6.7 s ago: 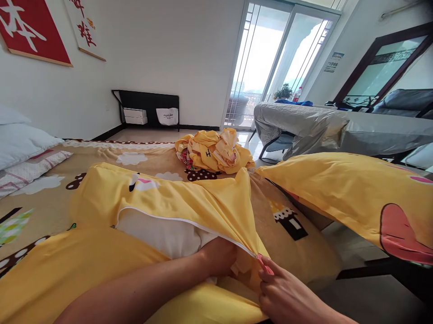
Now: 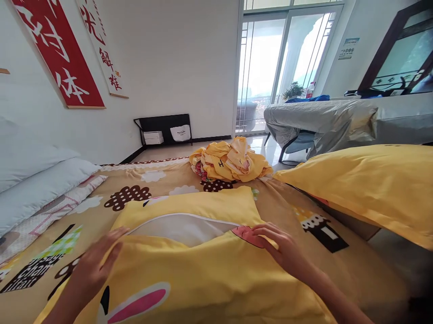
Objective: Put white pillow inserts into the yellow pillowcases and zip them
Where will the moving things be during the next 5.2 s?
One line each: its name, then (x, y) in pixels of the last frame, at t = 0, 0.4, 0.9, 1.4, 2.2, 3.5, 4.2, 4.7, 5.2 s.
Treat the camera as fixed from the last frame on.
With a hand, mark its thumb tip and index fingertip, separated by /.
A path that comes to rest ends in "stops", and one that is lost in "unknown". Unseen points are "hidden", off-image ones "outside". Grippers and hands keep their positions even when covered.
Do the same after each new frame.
yellow rabbit-print pillowcase: (189, 261) (189, 251) (190, 253) (193, 256) (193, 253) (196, 253) (185, 255) (191, 251) (186, 250)
white pillow insert: (183, 229) (178, 223) (179, 221) (204, 220) (190, 228) (186, 230) (175, 229) stops
right hand: (259, 237)/(254, 238) (228, 227)/(237, 231) (234, 224)/(237, 228) (250, 222)/(252, 227) (201, 223)/(200, 201) (270, 245)/(266, 229) (231, 231)/(227, 218) (135, 249)/(134, 247) (127, 246)/(126, 244)

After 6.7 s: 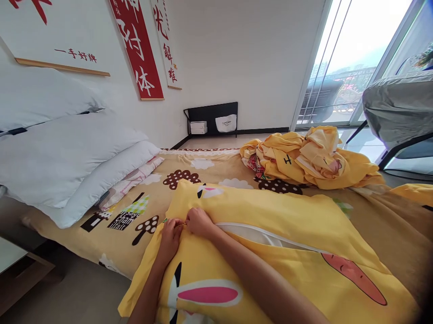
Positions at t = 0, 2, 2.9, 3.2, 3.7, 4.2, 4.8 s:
left hand: (182, 224)/(182, 226) (172, 221)/(172, 225) (187, 226)/(187, 231) (187, 225)/(189, 228) (191, 226)/(193, 229) (189, 218)/(189, 222) (187, 217)/(188, 219)
right hand: (189, 222)/(188, 225) (214, 215)/(211, 215) (198, 221)/(195, 223) (198, 225)/(194, 223) unknown

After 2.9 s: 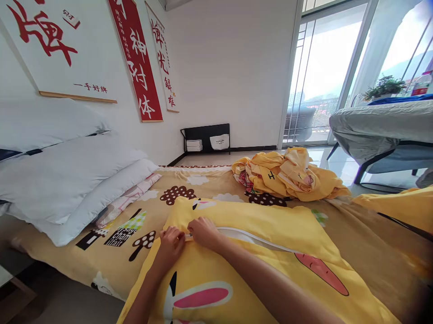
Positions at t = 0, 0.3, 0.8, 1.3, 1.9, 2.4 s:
yellow rabbit-print pillowcase: (244, 263) (245, 263) (243, 264) (241, 262) (242, 263) (253, 271)
left hand: (183, 236)/(184, 241) (184, 236)/(185, 239) (188, 236)/(189, 240) (185, 228)/(185, 233) (184, 228)/(185, 230) (296, 249)/(292, 250)

